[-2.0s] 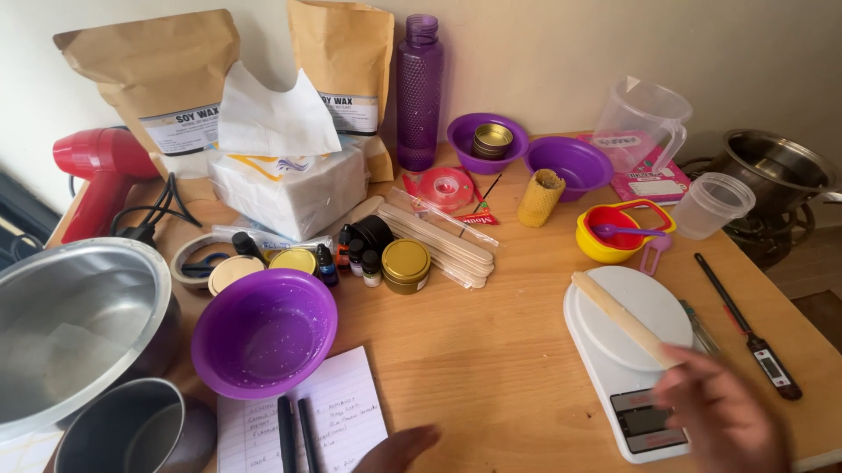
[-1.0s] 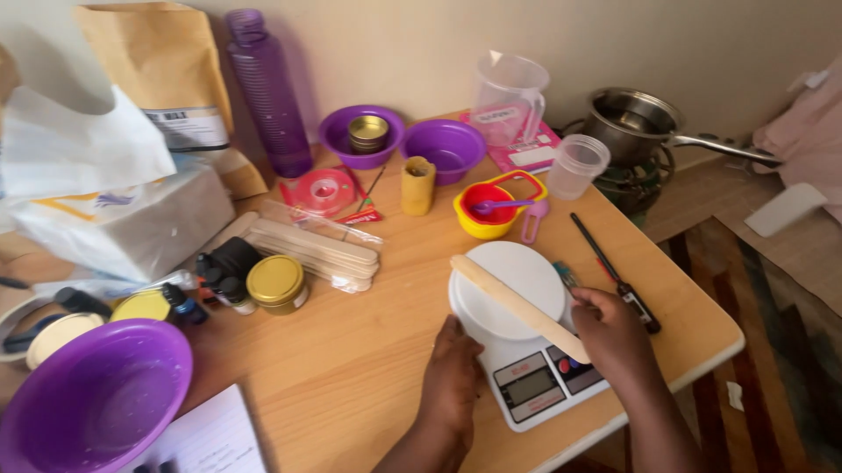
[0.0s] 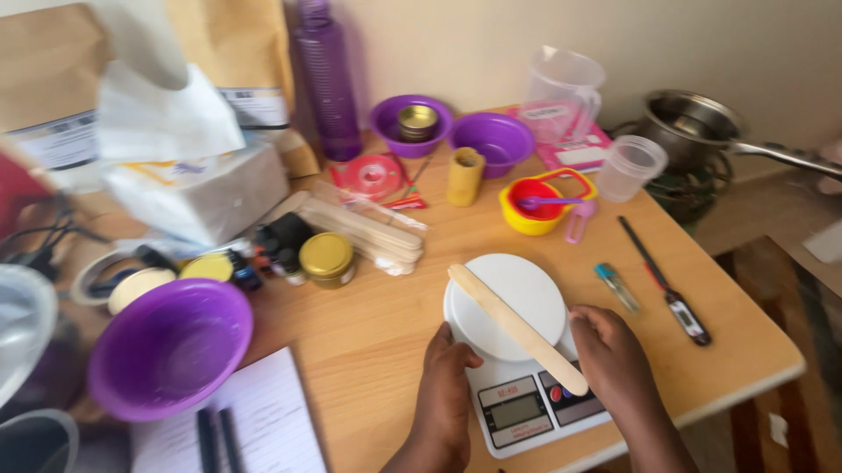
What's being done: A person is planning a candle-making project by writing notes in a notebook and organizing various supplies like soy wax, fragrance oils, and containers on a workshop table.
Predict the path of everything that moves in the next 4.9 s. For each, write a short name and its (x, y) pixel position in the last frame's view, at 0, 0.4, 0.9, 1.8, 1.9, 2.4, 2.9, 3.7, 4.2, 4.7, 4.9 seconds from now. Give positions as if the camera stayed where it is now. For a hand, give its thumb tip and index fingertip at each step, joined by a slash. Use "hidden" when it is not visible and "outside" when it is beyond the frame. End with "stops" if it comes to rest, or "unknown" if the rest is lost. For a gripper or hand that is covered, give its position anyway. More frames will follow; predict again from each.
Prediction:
white digital kitchen scale: (521, 352) (422, 380) (379, 378) (394, 379) (395, 378) (395, 376) (400, 369) stops
wooden stirring stick: (518, 330) (518, 330) (518, 330) (518, 330) (518, 330) (518, 330) (518, 330) (445, 324) (507, 322) stops
left hand: (471, 363)/(463, 326) (361, 399)/(370, 359) (328, 409)/(306, 368) (350, 405)/(314, 368) (351, 409)/(318, 369) (389, 448)/(322, 388) (269, 434)/(246, 414) (170, 383)/(201, 410) (186, 396)/(210, 405) (167, 388)/(201, 397) (166, 391)/(203, 400)
right hand: (578, 317)/(560, 324) (487, 345)/(481, 338) (444, 348)/(440, 342) (457, 347)/(446, 333) (457, 348)/(447, 335) (459, 356)/(447, 341) (481, 348)/(471, 327) (471, 374)/(479, 343) (470, 412)/(463, 387) (438, 425)/(451, 416) (441, 433)/(454, 421)

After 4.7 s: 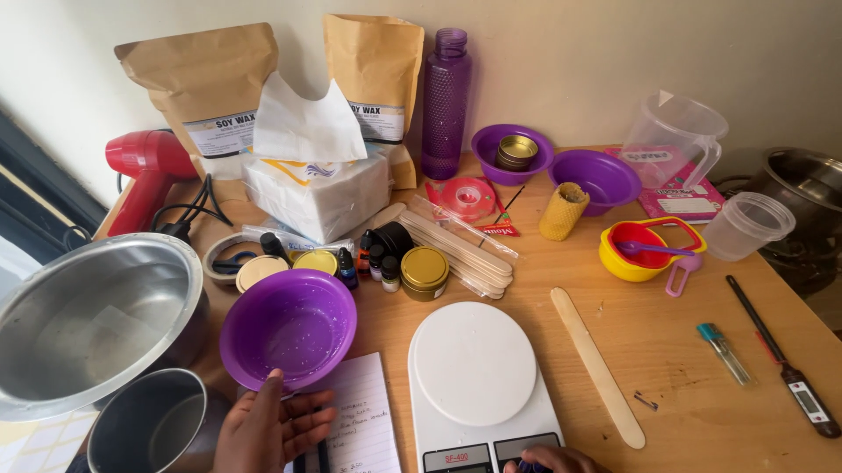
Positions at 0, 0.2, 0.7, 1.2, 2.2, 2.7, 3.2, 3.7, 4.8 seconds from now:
purple bowl with wax specks: (288, 330) (288, 331) (298, 334) (479, 347) stops
left hand: (275, 368)/(299, 383) (273, 371)/(299, 386) (283, 385)/(304, 393) (441, 380)/(455, 398) (418, 463)/(421, 417) (418, 455)/(435, 422) (416, 454)/(435, 420) (423, 460)/(435, 424) (368, 455)/(362, 437)
right hand: (511, 461)/(526, 454) (510, 469)/(523, 460) (507, 463)/(527, 461) (519, 460)/(531, 464) (577, 457)/(560, 449) (512, 465)/outside outside/(551, 470) outside (569, 463)/(553, 461)

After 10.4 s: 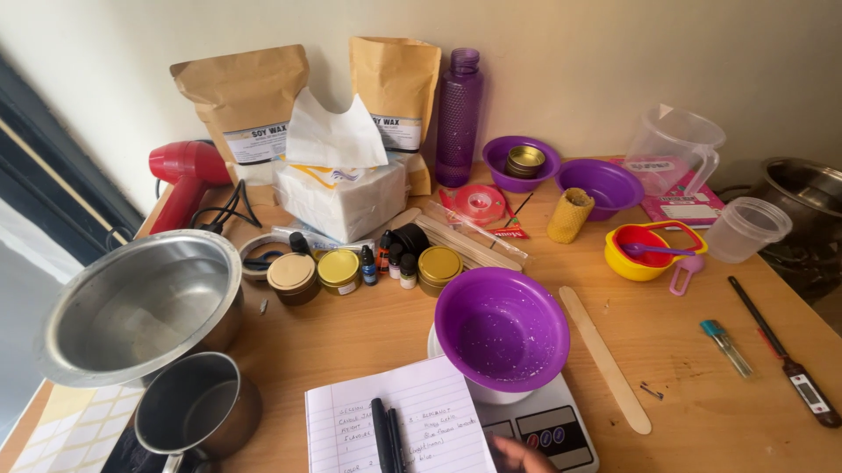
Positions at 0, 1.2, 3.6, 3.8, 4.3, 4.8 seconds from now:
lined notebook: (397, 423) (505, 392) (695, 382) (696, 377) (689, 364) (684, 349)
thick black pen: (383, 435) (482, 397) (675, 371) (681, 368) (674, 357) (674, 357)
thin black pen: (396, 440) (498, 405) (692, 381) (698, 375) (688, 364) (688, 364)
right hand: (494, 445)/(486, 432) outside/(589, 429) (781, 394)/(768, 371) (785, 384)/(769, 364) (783, 383)/(776, 363) (716, 330)/(712, 317)

